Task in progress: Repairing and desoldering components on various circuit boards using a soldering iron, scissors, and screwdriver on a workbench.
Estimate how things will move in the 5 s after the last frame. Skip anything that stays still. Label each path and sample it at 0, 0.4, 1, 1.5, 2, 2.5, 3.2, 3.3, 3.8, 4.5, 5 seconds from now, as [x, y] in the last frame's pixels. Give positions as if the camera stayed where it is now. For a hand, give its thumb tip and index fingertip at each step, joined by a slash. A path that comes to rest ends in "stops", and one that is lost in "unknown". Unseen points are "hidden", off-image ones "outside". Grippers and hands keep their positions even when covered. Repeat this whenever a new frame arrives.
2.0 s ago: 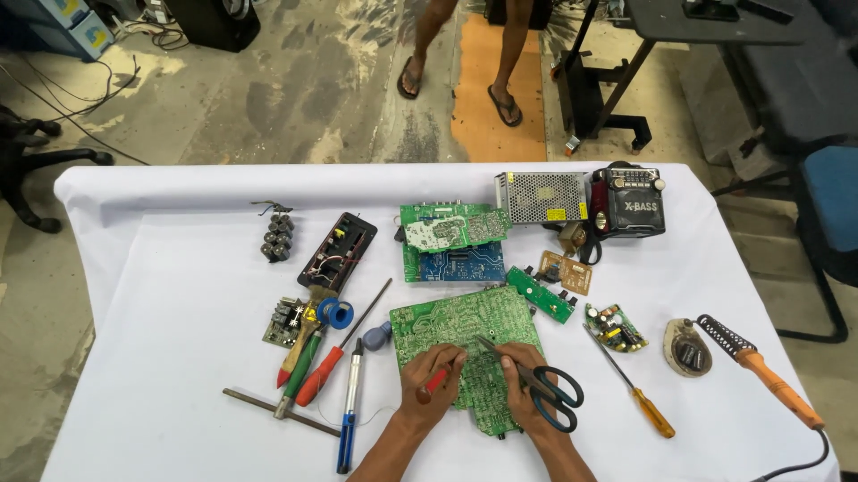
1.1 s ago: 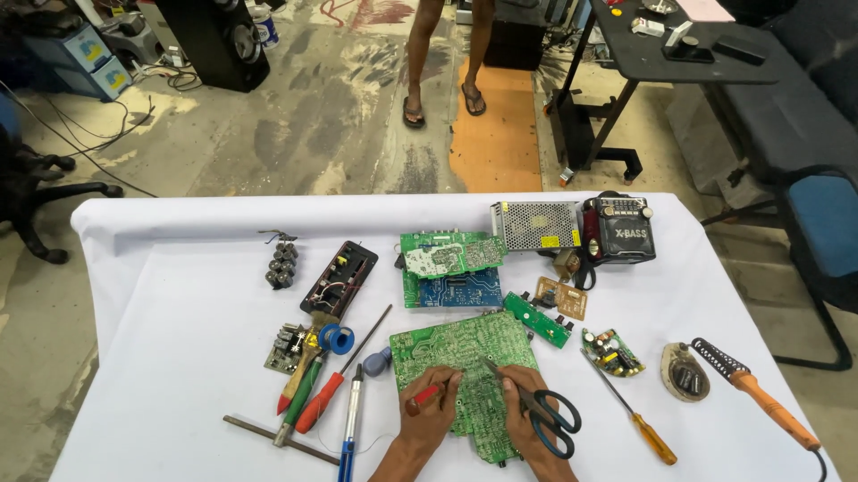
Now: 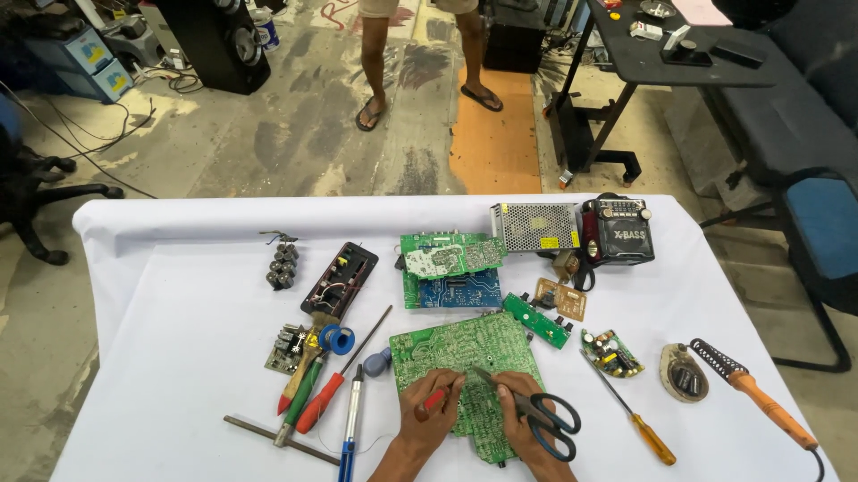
right hand: [503, 386]/[493, 377] [500, 385]/[491, 379] [501, 385]/[493, 377] [501, 386]/[492, 377] [498, 386]/[488, 380] [513, 379]/[505, 372] [517, 379]/[507, 371] [518, 378]/[509, 371] [510, 382]/[501, 377] [498, 388]/[489, 377] [496, 388]/[486, 378]

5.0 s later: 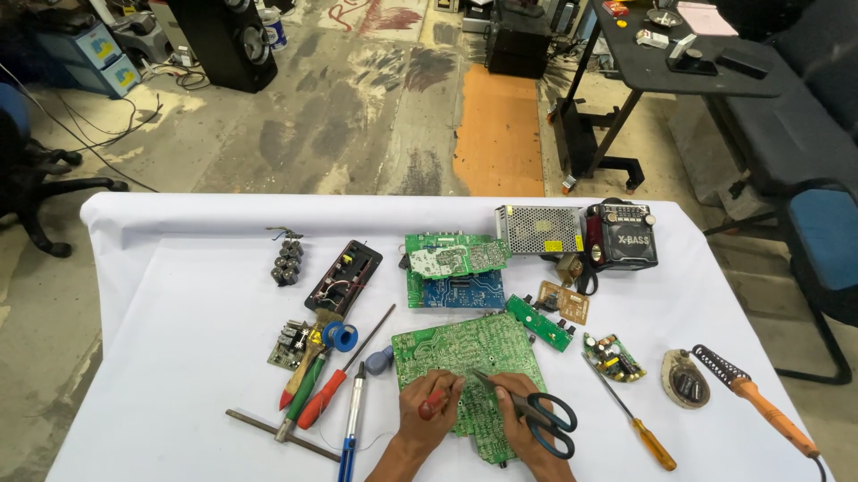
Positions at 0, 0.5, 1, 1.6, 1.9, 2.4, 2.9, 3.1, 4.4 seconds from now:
black-handled scissors: [530, 408] [529, 409] [532, 409] [532, 410] [530, 408] [530, 410] [529, 383] [512, 377] [535, 383]
small red-handled screwdriver: [434, 403] [434, 403] [434, 404] [436, 410] [437, 406] [434, 407] [421, 395] [409, 388] [418, 399]
left hand: [463, 378]/[457, 386] [463, 380]/[457, 389] [464, 381]/[459, 389] [467, 381]/[462, 385] [465, 380]/[461, 387] [464, 381]/[460, 385] [450, 371]/[443, 380] [439, 366]/[432, 374] [447, 367]/[446, 370]
right hand: [499, 389]/[488, 379] [502, 387]/[492, 377] [504, 385]/[494, 378] [502, 388]/[494, 378] [501, 388]/[493, 378] [502, 388]/[493, 378] [499, 370]/[489, 363] [480, 364]/[470, 356] [506, 364]/[499, 354]

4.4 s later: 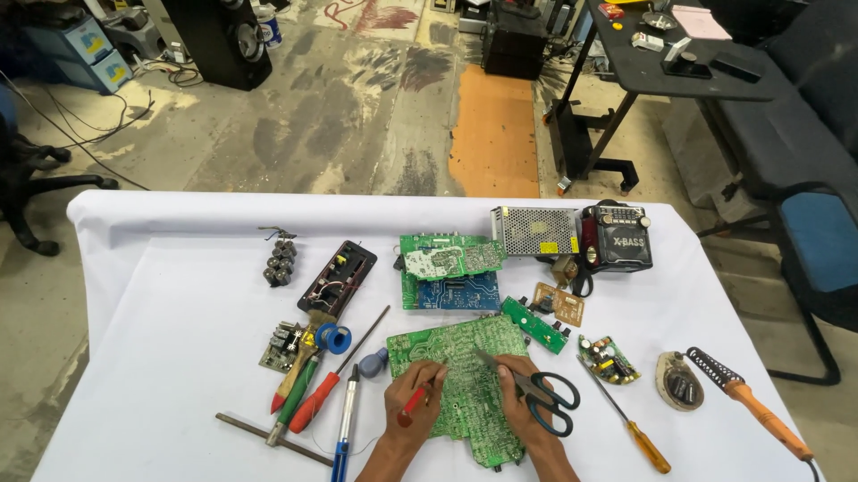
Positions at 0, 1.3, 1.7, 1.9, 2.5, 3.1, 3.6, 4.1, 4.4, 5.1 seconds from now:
black-handled scissors: [531, 387] [527, 393] [524, 397] [523, 393] [524, 394] [526, 403] stops
right hand: [502, 368]/[495, 357] [498, 372]/[490, 365] [491, 377]/[482, 369] [492, 375]/[483, 367] [492, 377]/[483, 370] [494, 382]/[483, 379] stops

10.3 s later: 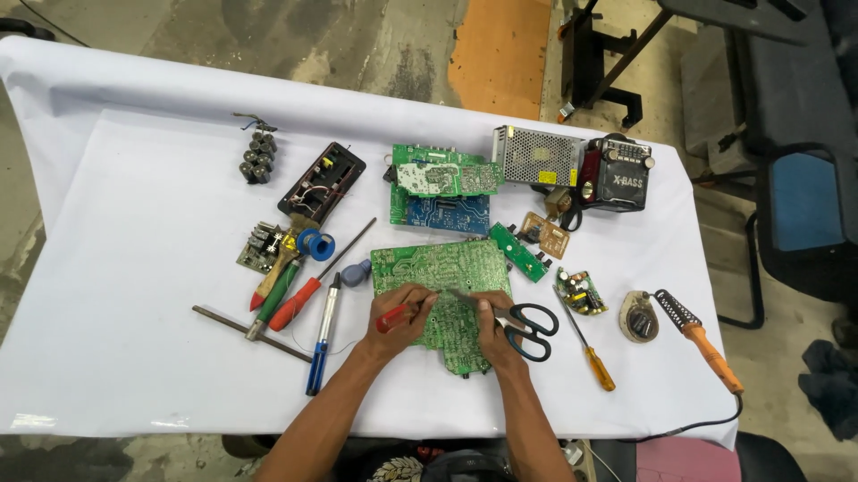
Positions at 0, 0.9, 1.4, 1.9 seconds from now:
right hand: [487, 297]/[472, 294] [488, 297]/[471, 293] [506, 289]/[492, 283] [494, 297]/[483, 290]

